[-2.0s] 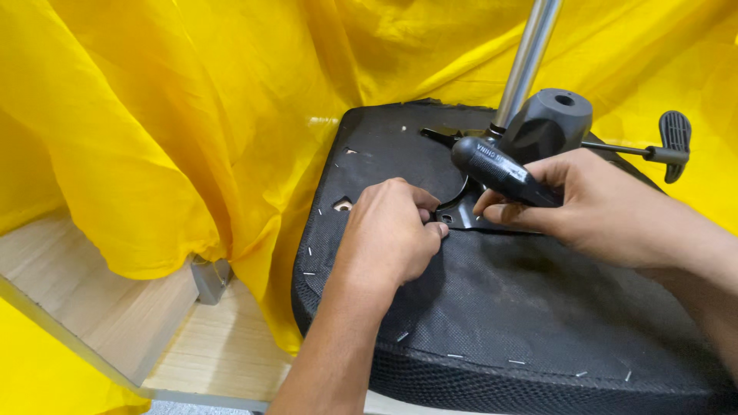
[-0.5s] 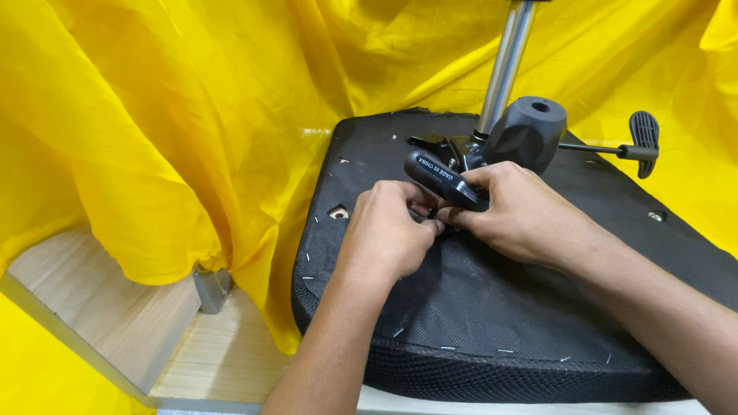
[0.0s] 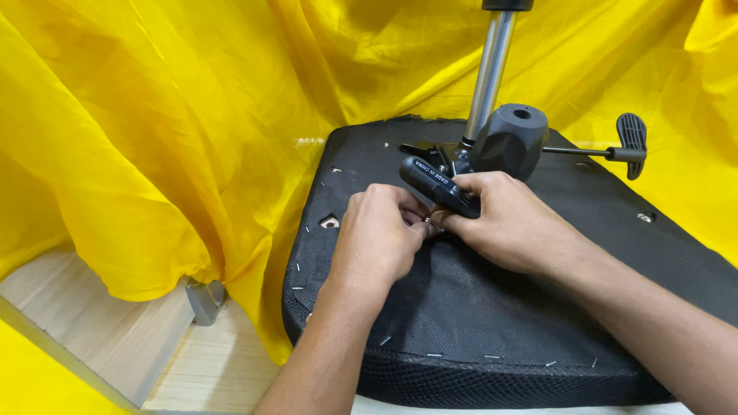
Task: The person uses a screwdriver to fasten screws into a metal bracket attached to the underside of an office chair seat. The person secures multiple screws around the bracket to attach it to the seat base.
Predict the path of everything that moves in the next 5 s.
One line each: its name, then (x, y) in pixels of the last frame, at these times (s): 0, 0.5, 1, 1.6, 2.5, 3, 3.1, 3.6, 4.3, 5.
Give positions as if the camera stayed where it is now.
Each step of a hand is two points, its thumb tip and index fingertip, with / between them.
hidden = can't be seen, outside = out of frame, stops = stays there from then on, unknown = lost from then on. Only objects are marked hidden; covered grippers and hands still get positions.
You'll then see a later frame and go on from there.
black-handled screwdriver: (458, 201) (458, 92) (438, 85) (437, 98) (443, 99) (444, 99) (442, 103) (438, 102) (445, 104) (456, 101)
left hand: (427, 224)/(424, 211) (414, 218)/(418, 203) (420, 220)/(414, 208) (421, 220)/(411, 211) (428, 220)/(418, 205) (425, 218)/(418, 203) (423, 218)/(418, 203) (427, 216)/(419, 193) (426, 222)/(420, 198) (428, 220)/(421, 210)
right hand: (437, 215)/(443, 209) (434, 64)/(429, 84) (419, 88)/(450, 51) (411, 96)/(466, 60) (408, 104)/(461, 28) (417, 87)/(446, 79) (439, 69)/(441, 78) (435, 90)/(466, 24) (434, 90)/(483, 17) (439, 79)/(480, 14)

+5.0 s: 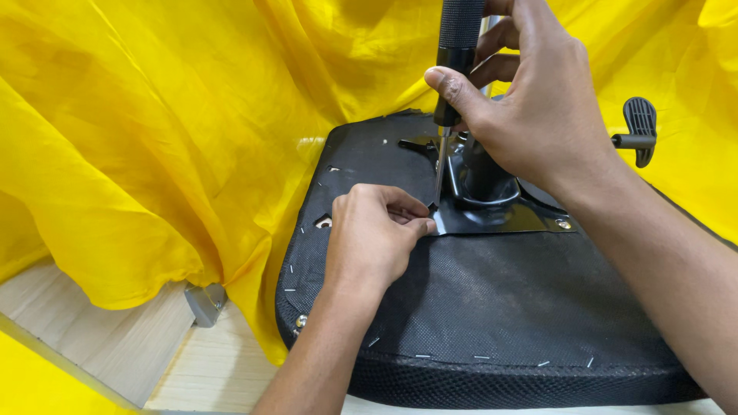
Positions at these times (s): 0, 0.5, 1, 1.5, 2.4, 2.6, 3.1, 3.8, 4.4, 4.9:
black-handled screwdriver: (450, 98) (426, 107) (417, 107) (423, 108) (423, 108) (436, 98) (394, 79) (334, 105) (308, 111) (313, 111)
small metal screw: hidden hidden (423, 222) (423, 222) (423, 222) (425, 224) (334, 215) (328, 217) stops
left hand: (429, 222)/(422, 211) (427, 225)/(414, 202) (430, 181)/(424, 175) (427, 184)/(423, 178) (431, 193)/(424, 180) (431, 229)/(422, 213) (329, 211)/(326, 195) (330, 217)/(323, 203) (327, 223)/(315, 191) (323, 223)/(317, 203)
right hand: (431, 76)/(470, 4) (423, 96)/(440, 39) (409, 95)/(420, 30) (411, 91)/(414, 59) (413, 101)/(418, 61) (426, 83)/(442, 46) (385, 66)/(397, 34) (320, 99)/(332, 69) (305, 89)/(284, 60) (313, 89)/(289, 60)

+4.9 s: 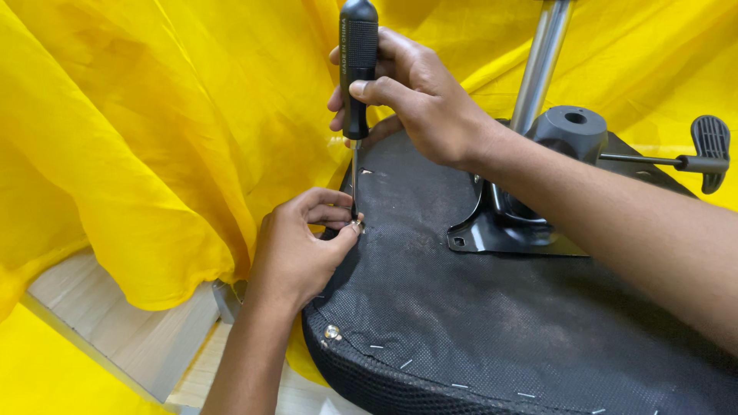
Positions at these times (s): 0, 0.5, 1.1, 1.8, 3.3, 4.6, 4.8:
black-handled screwdriver: (356, 112) (353, 112) (353, 112) (354, 113) (338, 115) (350, 116) (356, 114)
left hand: (355, 227)/(350, 206) (358, 228)/(350, 211) (369, 201)/(349, 188) (362, 190)/(354, 191) (359, 193)/(356, 186) (369, 190)/(360, 189) (361, 185)/(356, 186)
right hand: (359, 89)/(337, 58) (354, 90)/(337, 61) (348, 93)/(337, 65) (360, 124)/(337, 114) (327, 125)/(345, 117) (337, 135)/(351, 119) (333, 119)/(336, 115)

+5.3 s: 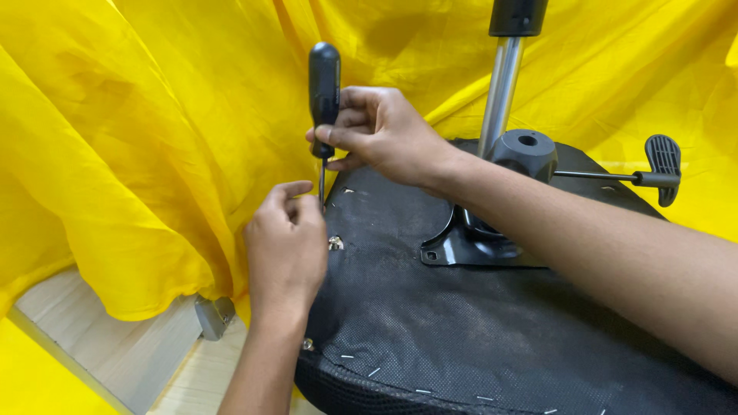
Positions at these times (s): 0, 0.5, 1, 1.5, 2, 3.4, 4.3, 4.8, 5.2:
left hand: (302, 197)/(306, 191) (303, 217)/(328, 212) (309, 213)/(333, 215) (338, 209)/(331, 204) (331, 212)/(331, 204) (336, 213)/(333, 210) (337, 212)/(330, 210) (344, 209)/(337, 203) (339, 212)/(329, 205)
right hand: (318, 131)/(314, 120) (318, 135)/(323, 119) (310, 140)/(328, 116) (303, 157)/(325, 124) (308, 161)/(319, 142) (311, 154)/(321, 143) (311, 151)/(291, 123) (316, 154)/(324, 133) (312, 146)/(298, 121)

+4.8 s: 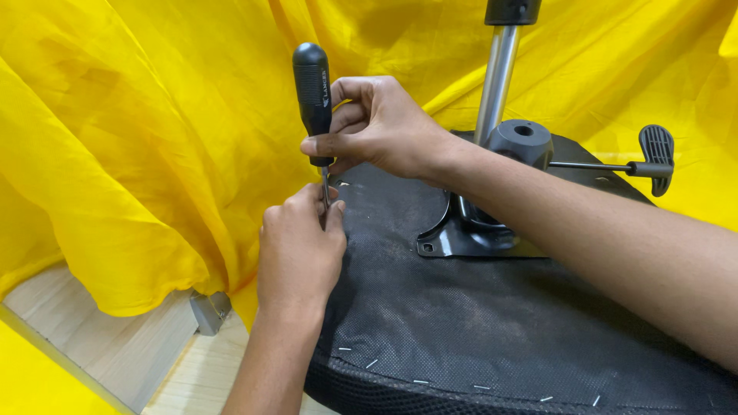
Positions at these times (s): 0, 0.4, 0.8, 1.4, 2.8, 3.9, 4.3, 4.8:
black-handled screwdriver: (319, 136) (321, 139) (308, 135) (319, 133) (331, 139) (321, 143) (320, 139) (299, 139)
left hand: (340, 203)/(332, 197) (334, 206)/(324, 200) (330, 202)/(319, 198) (335, 193)/(330, 197) (305, 227)/(329, 211) (342, 209)/(338, 203) (333, 199)/(327, 190) (318, 201)/(331, 192)
right hand: (310, 147)/(318, 126) (305, 140)/(291, 114) (309, 139)/(301, 121) (318, 133)/(310, 121) (327, 132)/(323, 116) (312, 162)/(321, 130) (312, 157)/(321, 129) (316, 148)/(298, 124)

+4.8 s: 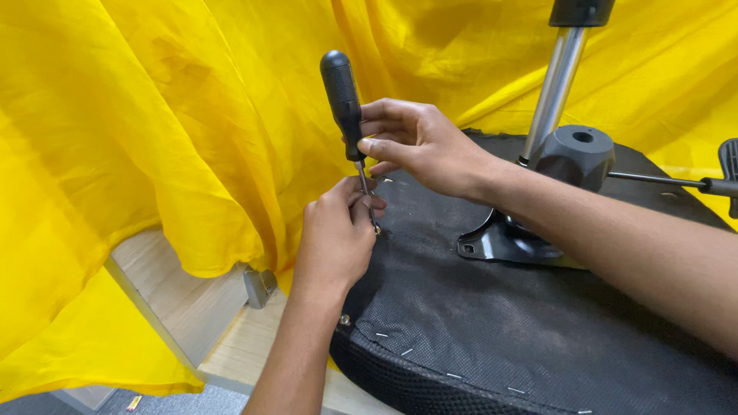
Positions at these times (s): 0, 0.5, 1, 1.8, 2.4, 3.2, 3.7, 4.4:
black-handled screwdriver: (352, 136) (362, 139) (363, 136) (368, 136) (368, 138) (378, 137) stops
left hand: (363, 196)/(376, 188) (372, 199)/(377, 188) (370, 202)/(378, 186) (376, 218)/(373, 202) (371, 223)/(372, 206) (378, 221)/(373, 211) (382, 209)/(375, 204) (377, 215)/(375, 202)
right hand: (367, 145)/(352, 122) (367, 151)/(360, 131) (363, 137)/(359, 115) (357, 139)/(361, 120) (367, 134)/(357, 114) (368, 137)/(372, 113) (364, 134)/(358, 112) (364, 132)/(358, 116)

